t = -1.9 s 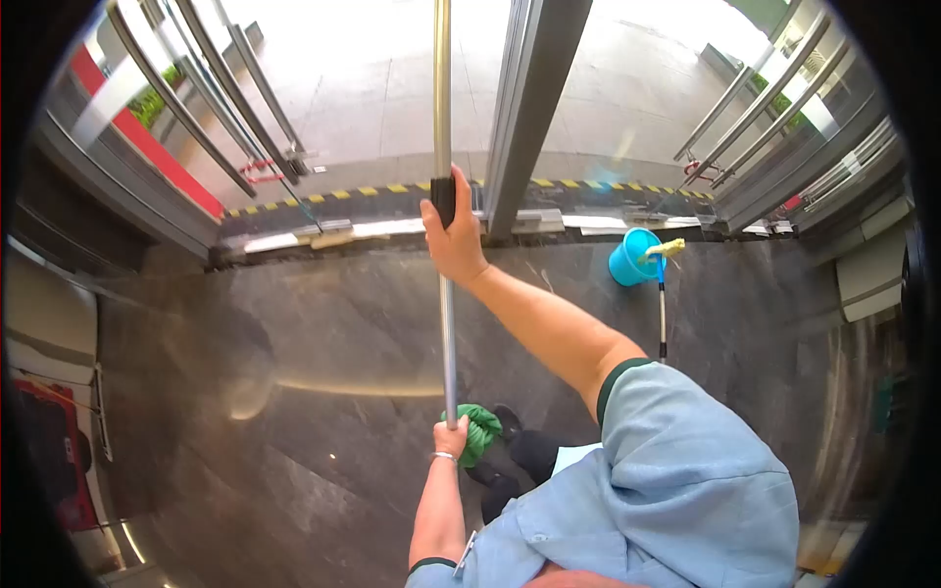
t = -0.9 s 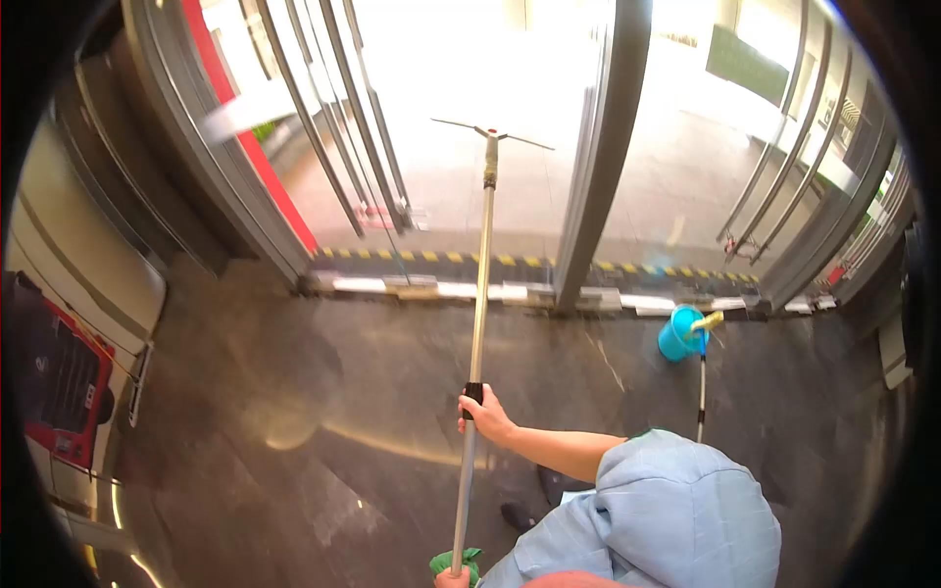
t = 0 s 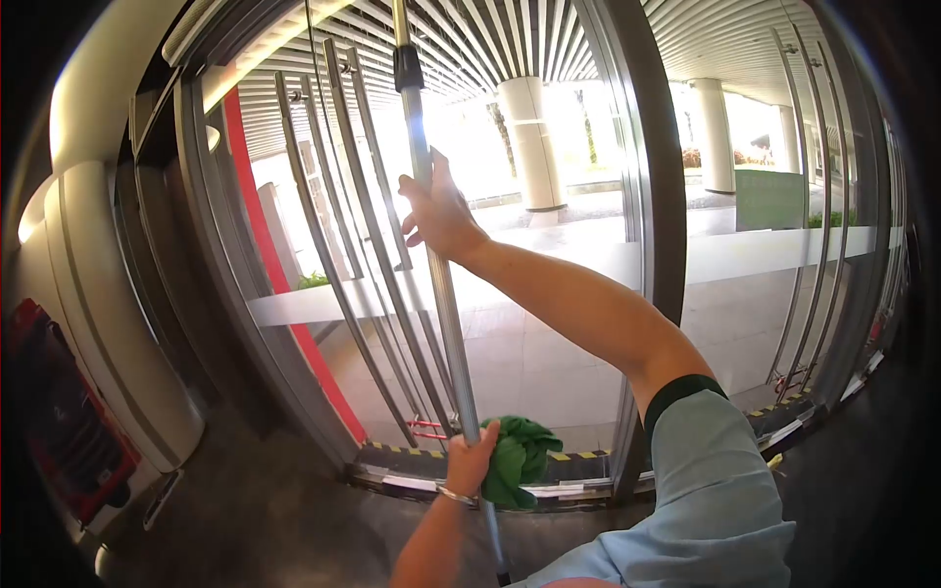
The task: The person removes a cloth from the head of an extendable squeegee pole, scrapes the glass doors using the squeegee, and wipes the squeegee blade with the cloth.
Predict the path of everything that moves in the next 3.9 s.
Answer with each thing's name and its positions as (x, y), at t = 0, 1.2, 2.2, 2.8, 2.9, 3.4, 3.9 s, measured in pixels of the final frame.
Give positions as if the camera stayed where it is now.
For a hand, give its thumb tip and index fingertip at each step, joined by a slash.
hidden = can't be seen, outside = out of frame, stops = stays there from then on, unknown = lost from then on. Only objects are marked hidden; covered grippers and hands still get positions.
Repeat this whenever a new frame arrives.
extendable squeegee pole: (428, 191) (426, 164) (457, 238) (474, 433) (482, 486) outside (471, 525)
green cloth: (519, 457) (468, 306) (501, 483) outside outside hidden outside
left hand: (495, 428)/(489, 453) (456, 263)/(457, 290) (494, 463)/(483, 480) outside outside unknown
right hand: (406, 181)/(426, 154) (411, 90)/(440, 64) (439, 198)/(458, 169) (451, 450)/(473, 421) (458, 500)/(479, 475) outside (412, 556)/(425, 549)

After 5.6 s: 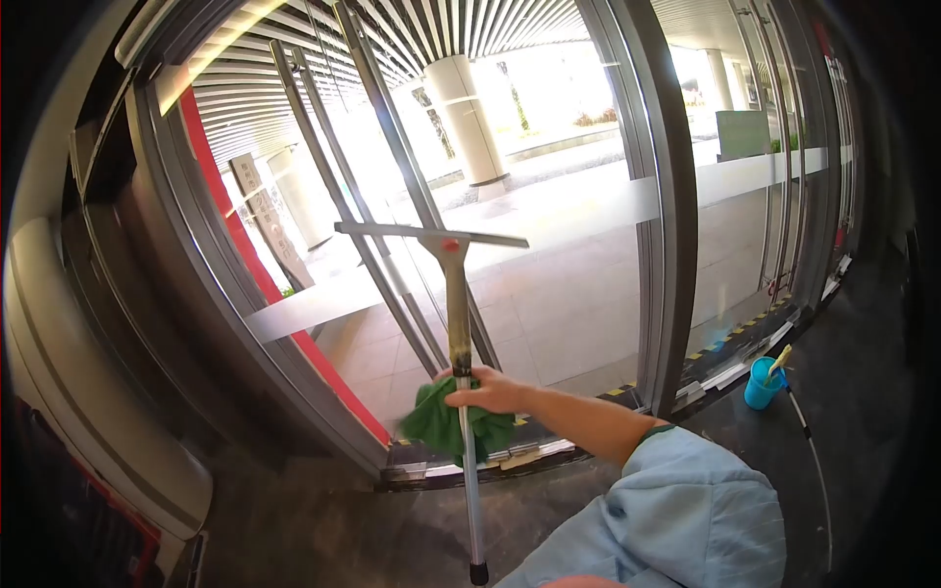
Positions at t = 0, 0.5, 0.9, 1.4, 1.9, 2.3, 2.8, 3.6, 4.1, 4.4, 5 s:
extendable squeegee pole: (462, 375) (458, 408) (456, 431) (419, 460) (442, 474) (452, 494) (420, 478) (458, 434) (495, 387) (511, 357) (558, 271)
green cloth: (448, 420) (483, 525) (564, 366) (524, 307) (491, 320) (378, 434) (428, 412) (488, 569) (515, 451) (567, 403) (653, 428)
left hand: (465, 578)/(469, 575) (475, 434)/(465, 430) (473, 442)/(462, 445) (431, 471)/(423, 482) (449, 483)/(441, 491) (461, 486)/(449, 488) (427, 483)/(421, 493) (479, 442)/(465, 451) (485, 582)/(481, 568) (531, 543)/(531, 542) (637, 426)/(633, 432)
right hand: (450, 398)/(441, 382) (451, 509)/(447, 491) (582, 355)/(561, 351) (550, 274)/(535, 273) (508, 300)/(484, 305) (369, 411)/(370, 406) (420, 394)/(418, 388) (458, 570)/(439, 561) (480, 429)/(485, 431) (561, 379)/(553, 367) (638, 385)/(625, 366)

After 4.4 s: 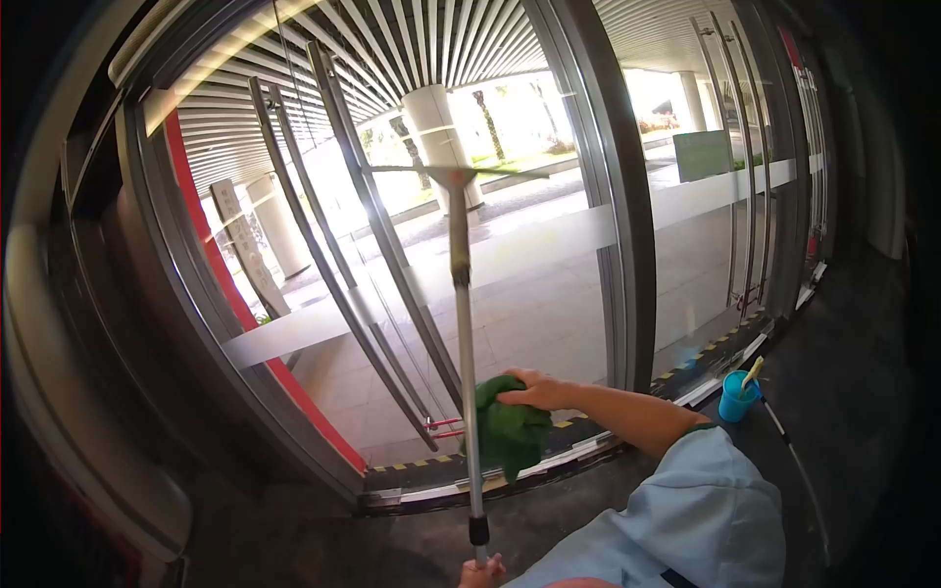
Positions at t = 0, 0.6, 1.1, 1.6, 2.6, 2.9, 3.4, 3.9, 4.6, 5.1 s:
extendable squeegee pole: (468, 382) (503, 301) (544, 206) (597, 151) (595, 206) (608, 426) (594, 475) (494, 204) (396, 217) (352, 221)
green cloth: (510, 423) (601, 446) (624, 396) (673, 332) (677, 417) (685, 574) (658, 532) (616, 469) (482, 329) (421, 332)
left hand: (494, 559)/(495, 558) (584, 444)/(581, 450) (620, 397)/(611, 407) (653, 316)/(655, 337) (661, 411)/(658, 430) (671, 567)/(670, 576) outside (597, 466)/(596, 486) (448, 296)/(451, 315) (398, 301)/(404, 318)
right hand: (501, 400)/(497, 390) (583, 405)/(571, 388) (580, 224)/(574, 224) (570, 85)/(561, 73) (597, 195)/(595, 172) (648, 476)/(644, 452) (646, 542)/(638, 533) (533, 234)/(517, 229) (361, 153)/(363, 140) (319, 137)/(334, 106)

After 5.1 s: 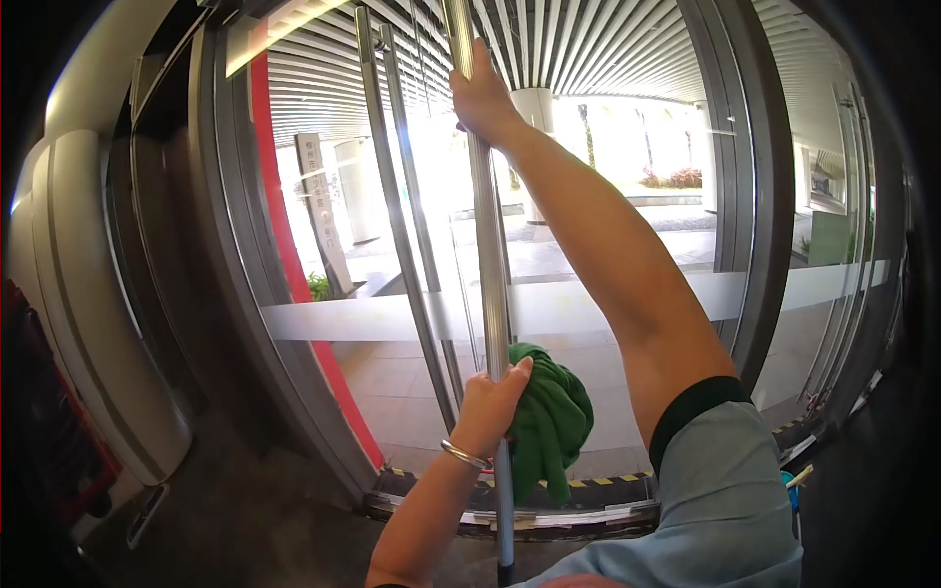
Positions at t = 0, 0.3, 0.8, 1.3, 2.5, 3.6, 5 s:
extendable squeegee pole: (487, 220) (501, 253) (536, 307) (509, 327) (635, 418) (619, 285) (569, 491)
green cloth: (548, 416) (556, 480) outside outside outside (644, 464) outside
left hand: (527, 362)/(526, 387) (538, 439)/(536, 461) (568, 580)/outside outside outside (638, 438)/(628, 462) (570, 583)/outside
right hand: (456, 78)/(484, 46) (480, 155)/(504, 109) (531, 358)/(562, 297) (500, 446)/(537, 388) (637, 446)/(635, 396) (604, 209)/(606, 219) (562, 447)/(568, 452)

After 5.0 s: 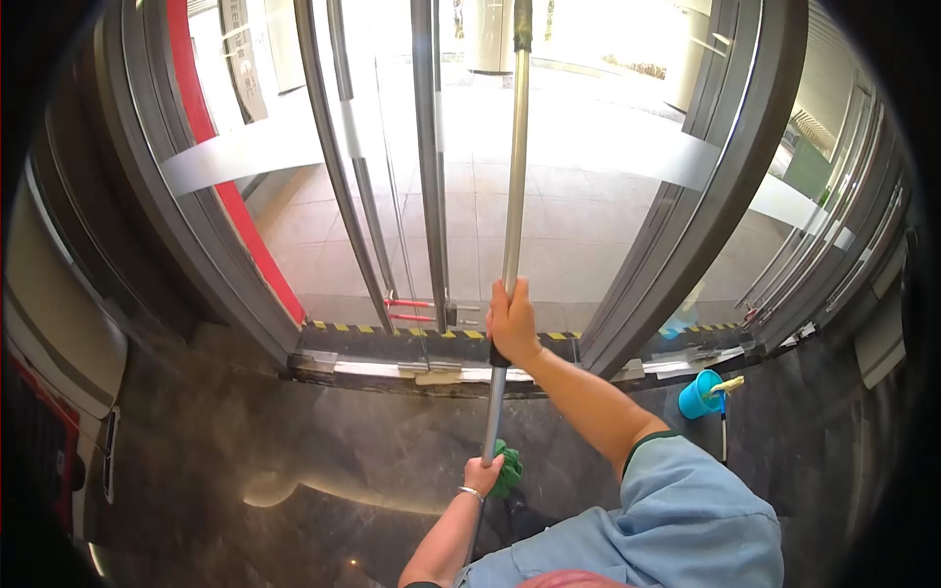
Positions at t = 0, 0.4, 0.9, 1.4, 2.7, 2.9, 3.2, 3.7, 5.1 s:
extendable squeegee pole: (501, 345) (474, 445) (463, 507) (469, 506) (444, 137) (433, 137) (419, 180) (413, 366) (459, 512)
green cloth: (506, 469) (479, 533) (463, 582) (456, 587) (484, 368) (477, 370) (458, 400) (438, 502) outside
left hand: (504, 458)/(496, 465) (478, 529)/(470, 535) (465, 583)/outside outside (466, 337)/(461, 359) (458, 338)/(453, 359) (443, 374)/(438, 387) (430, 487)/(426, 493) outside
right hand: (495, 287)/(502, 295) (462, 406)/(466, 410) (451, 472)/(456, 474) (460, 476)/(464, 479) (433, 35)/(443, 52) (420, 39)/(433, 55) (405, 84)/(417, 96) (395, 298)/(405, 303) (451, 478)/(455, 480)

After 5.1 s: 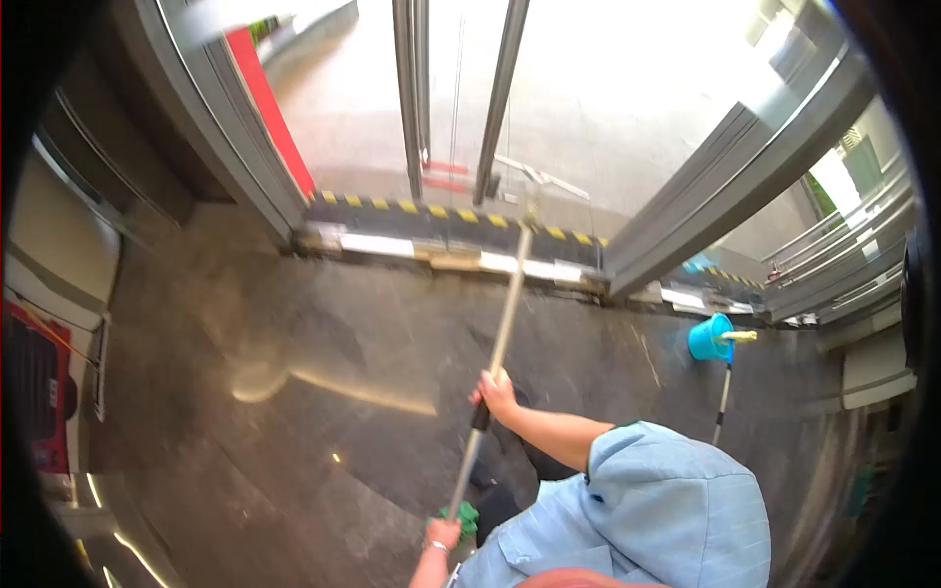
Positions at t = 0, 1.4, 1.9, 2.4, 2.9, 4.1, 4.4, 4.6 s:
extendable squeegee pole: (482, 413) (552, 423) (514, 426) (497, 451) (483, 437) (499, 310) (512, 294) (508, 296)
green cloth: (462, 519) hidden (426, 523) (413, 539) (388, 521) (435, 308) (471, 310) (463, 303)
left hand: (460, 520)/(450, 526) (472, 415)/(456, 410) (426, 530)/(411, 527) (415, 549)/(402, 548) (382, 526)/(374, 523) (438, 335)/(431, 331) (462, 314)/(455, 313) (460, 318)/(454, 318)
right hand: (482, 371)/(485, 374) (706, 445)/(703, 445) (681, 525)/(680, 528) (625, 521)/(624, 525) (582, 551)/(575, 538) (599, 269)/(586, 275) (606, 259)/(595, 264) (602, 256)/(591, 262)

